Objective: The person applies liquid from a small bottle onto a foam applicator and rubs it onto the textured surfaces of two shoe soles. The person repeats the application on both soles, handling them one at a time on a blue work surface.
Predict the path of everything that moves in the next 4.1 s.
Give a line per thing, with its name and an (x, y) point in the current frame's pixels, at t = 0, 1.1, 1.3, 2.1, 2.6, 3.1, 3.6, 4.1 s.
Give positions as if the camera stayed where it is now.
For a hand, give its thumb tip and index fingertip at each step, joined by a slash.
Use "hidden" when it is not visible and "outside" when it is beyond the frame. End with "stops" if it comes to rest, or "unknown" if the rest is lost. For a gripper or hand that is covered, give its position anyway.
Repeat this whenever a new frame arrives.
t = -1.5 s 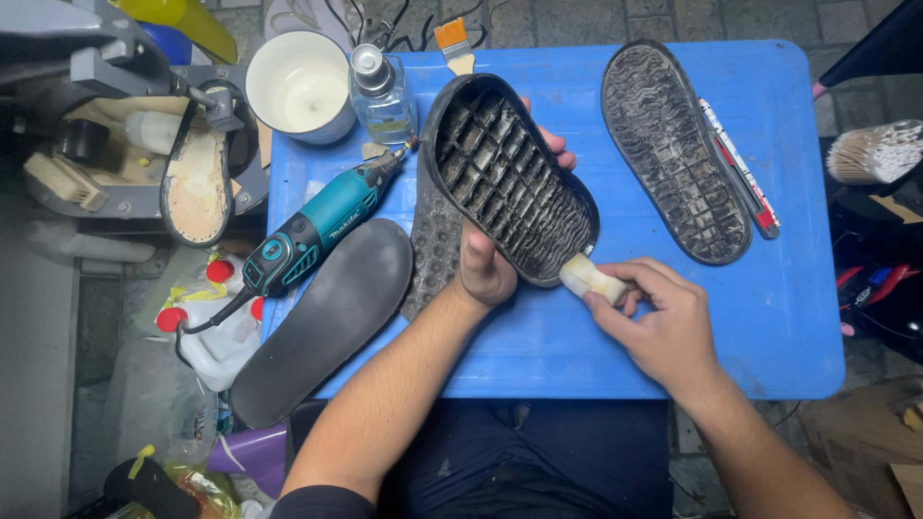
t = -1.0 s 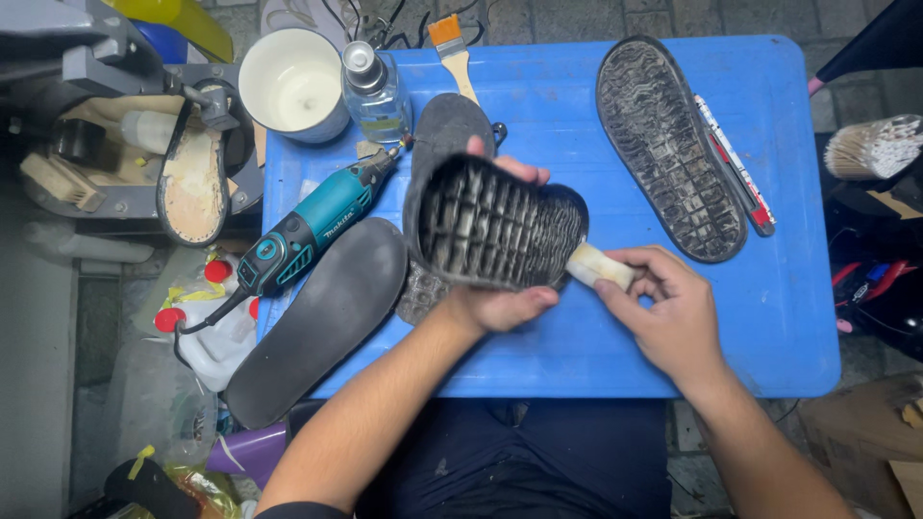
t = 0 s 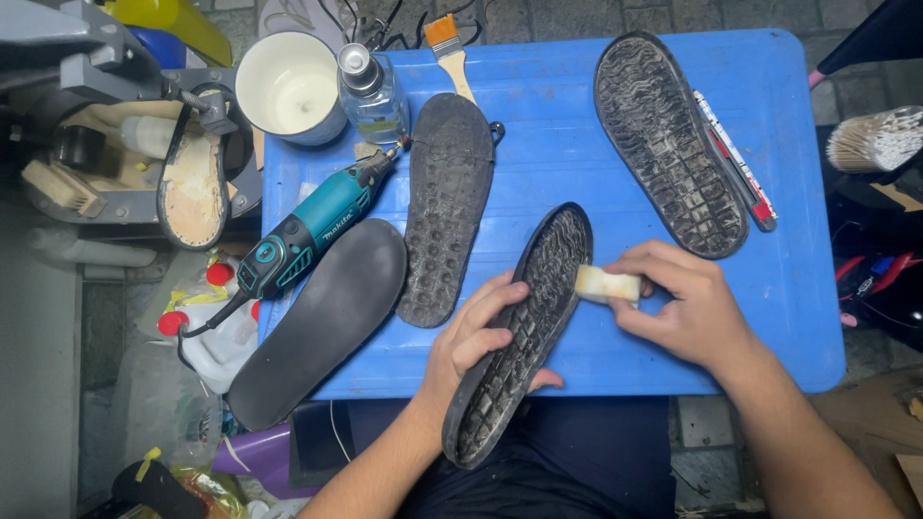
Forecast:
black rubber shoe sole: (522, 333) (552, 316) (541, 300) (550, 243) stops
white foam applicator: (609, 284) (634, 243) (625, 239) (612, 242) (616, 233) (599, 262) (609, 248) (560, 311)
left hand: (560, 380)/(504, 331) (509, 354)/(531, 291) (541, 294)/(542, 246) (548, 240)/(542, 172) (547, 243)/(550, 176) (547, 243)/(547, 179) stops
right hand: (613, 300)/(610, 262) (655, 253)/(637, 236) (642, 252)/(632, 228) (609, 262)/(620, 228) (613, 250)/(625, 218) (593, 284)/(605, 252) (603, 266)/(615, 233) (560, 330)/(571, 294)

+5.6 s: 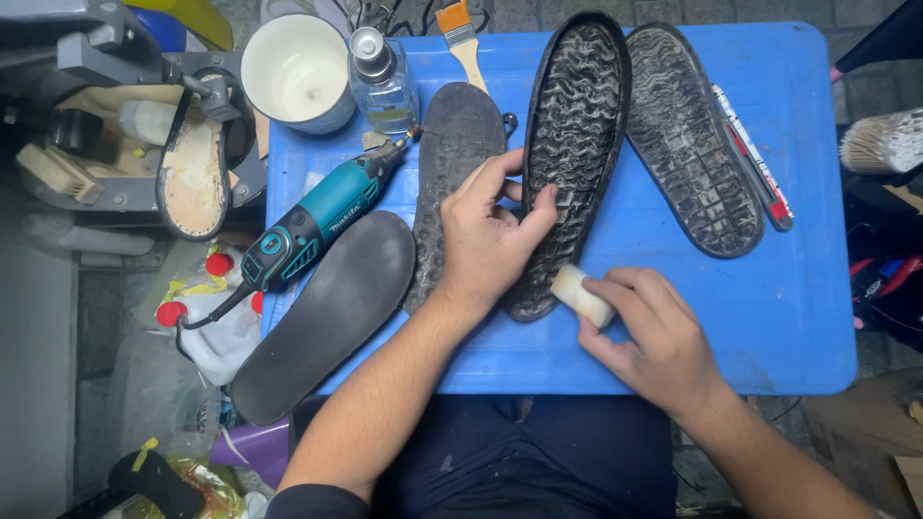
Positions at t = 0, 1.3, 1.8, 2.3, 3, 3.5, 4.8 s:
black rubber shoe sole: (570, 167) (496, 166) (484, 173) (490, 183) (492, 212) (512, 293) (522, 275)
white foam applicator: (581, 296) (594, 274) (599, 275) (589, 283) (619, 261) (647, 230) (622, 256)
left hand: (552, 191)/(535, 152) (404, 202)/(516, 117) (439, 249)/(501, 117) (467, 275)/(521, 130) (561, 314)/(489, 137) (557, 334)/(512, 240) (534, 295)/(518, 217)
right hand: (582, 317)/(592, 283) (598, 293)/(604, 259) (595, 294)/(607, 261) (590, 298)/(594, 269) (634, 265)/(622, 250) (649, 241)/(650, 213) (615, 271)/(631, 241)

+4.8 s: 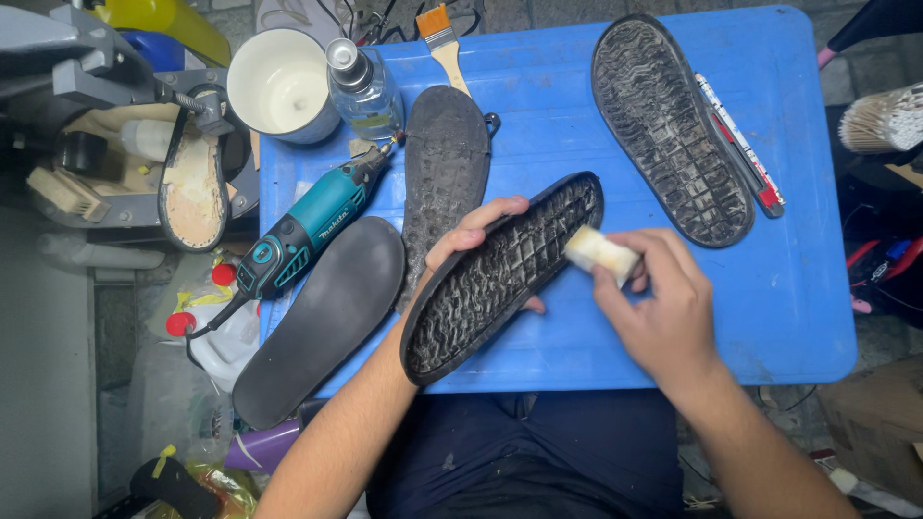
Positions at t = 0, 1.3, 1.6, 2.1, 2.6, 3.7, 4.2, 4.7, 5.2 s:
black rubber shoe sole: (502, 278) (731, 59) (739, 62) (728, 67) stops
black rubber shoe sole: (671, 130) (671, 130) (671, 130) (620, 197) (586, 223) (522, 235) (547, 253) (529, 252) (529, 252)
white foam applicator: (601, 255) (858, 229) (856, 227) (761, 210) (652, 224) (672, 168) (891, 180) (882, 180) (880, 177)
left hand: (514, 298)/(496, 221) (790, 44)/(661, 51) (793, 73)/(665, 63) (693, 206)/(622, 136) (571, 203)/(504, 143) (529, 168)/(546, 188) (562, 168)/(537, 165) (782, 36)/(762, 19) outside/(757, 24)
right hand: (595, 270)/(609, 240) (866, 252)/(858, 219) (865, 248)/(859, 217) (773, 232)/(778, 204) (667, 242)/(654, 217) (677, 189)/(692, 154) (898, 196)/(906, 172) (890, 199)/(893, 180) (891, 196)/(893, 181)

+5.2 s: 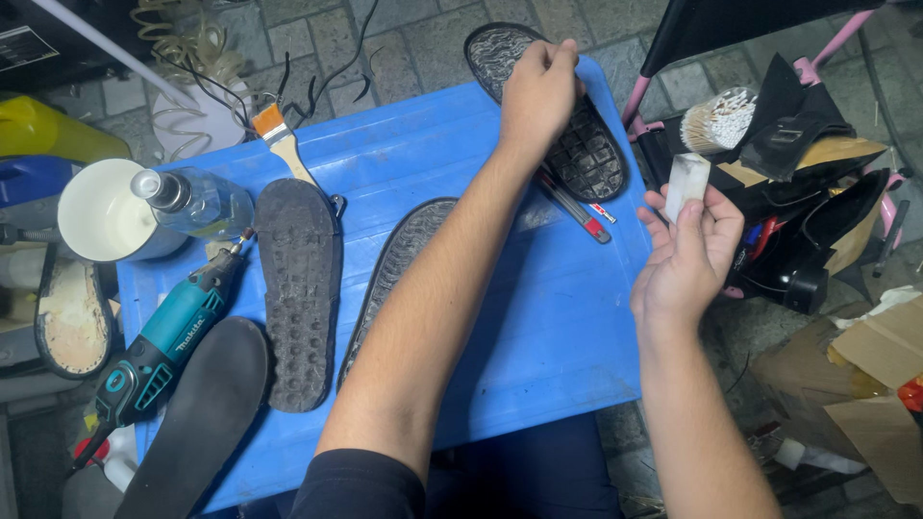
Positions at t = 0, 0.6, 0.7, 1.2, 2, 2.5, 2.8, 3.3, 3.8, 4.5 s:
black rubber shoe sole: (405, 306) (405, 306) (405, 306) (405, 306) (415, 309) (390, 336) (372, 349) (377, 369) (381, 372) (384, 373)
white foam applicator: (687, 187) (682, 189) (682, 188) (685, 191) (594, 211) (469, 254) (442, 263) (421, 278) (399, 284) (410, 307)
left hand: (568, 46)/(566, 70) (605, 100)/(578, 70) (597, 96)/(580, 69) (603, 99)/(568, 68) (403, 227)/(374, 220) (376, 253)/(365, 258) (361, 255)/(379, 219) (357, 245)/(376, 218) (372, 254)/(378, 214) (379, 253)/(380, 208)
right hand: (697, 203)/(701, 188) (693, 203)/(696, 191) (694, 204)/(698, 191) (694, 204)/(699, 190) (609, 224)/(622, 202) (483, 265)/(486, 243) (457, 270)/(459, 247) (430, 293)/(432, 258) (419, 301)/(398, 266) (426, 322)/(414, 289)

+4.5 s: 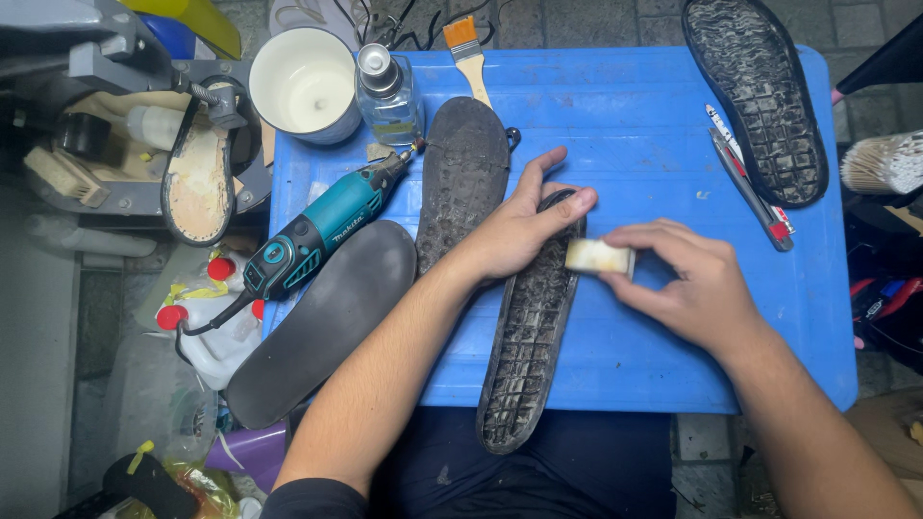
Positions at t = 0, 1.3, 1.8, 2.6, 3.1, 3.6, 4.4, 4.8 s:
black rubber shoe sole: (532, 320) (537, 315) (536, 315) (538, 262) (542, 250) (544, 211) (517, 213) (535, 192)
white foam applicator: (598, 259) (581, 356) (578, 375) (603, 319) (624, 353) (630, 318) (636, 269) (641, 272)
left hand: (587, 196)/(559, 151) (584, 192)/(552, 145) (580, 185)/(542, 140) (519, 127)/(475, 97) (498, 118)/(459, 80) (450, 147)/(571, 135) (428, 241)/(507, 129) (546, 299)/(553, 127)
right hand: (611, 278)/(612, 242) (586, 372)/(587, 340) (586, 389)/(584, 355) (615, 336)/(605, 302) (633, 371)/(627, 334) (635, 329)/(645, 300) (639, 287)/(651, 265) (643, 292)/(655, 265)

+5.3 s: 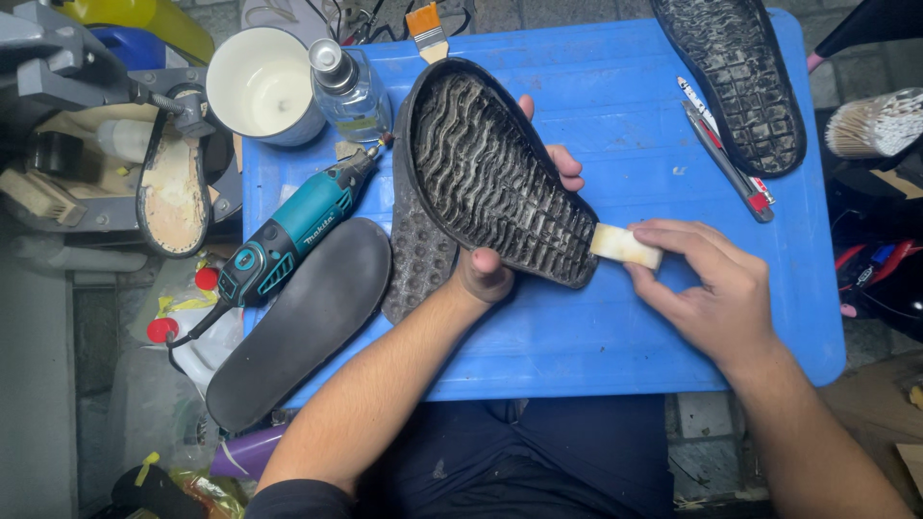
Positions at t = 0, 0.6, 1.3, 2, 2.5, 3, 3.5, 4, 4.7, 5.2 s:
black rubber shoe sole: (495, 177) (506, 181) (517, 194) (553, 254) (549, 256) (555, 252) (562, 254) (554, 257) (551, 247) (547, 244)
white foam applicator: (626, 247) (622, 253) (621, 265) (647, 224) (654, 224) (618, 267) (628, 256) (622, 239) (584, 316) (581, 300)
left hand: (493, 268)/(521, 104) (507, 287)/(525, 102) (537, 317)/(531, 115) (588, 327)/(583, 203) (584, 318)/(576, 210) (586, 312)/(577, 205) (563, 285)/(569, 209) (529, 210)/(539, 191) (582, 221)/(548, 211) (579, 215)/(543, 210)
right hand: (632, 261)/(643, 233) (625, 271)/(638, 241) (625, 281)/(635, 254) (648, 239)/(669, 218) (657, 234)/(674, 210) (620, 281)/(637, 257) (630, 267)/(644, 244) (623, 257)/(637, 236) (589, 336)/(588, 303) (580, 320)/(589, 290)

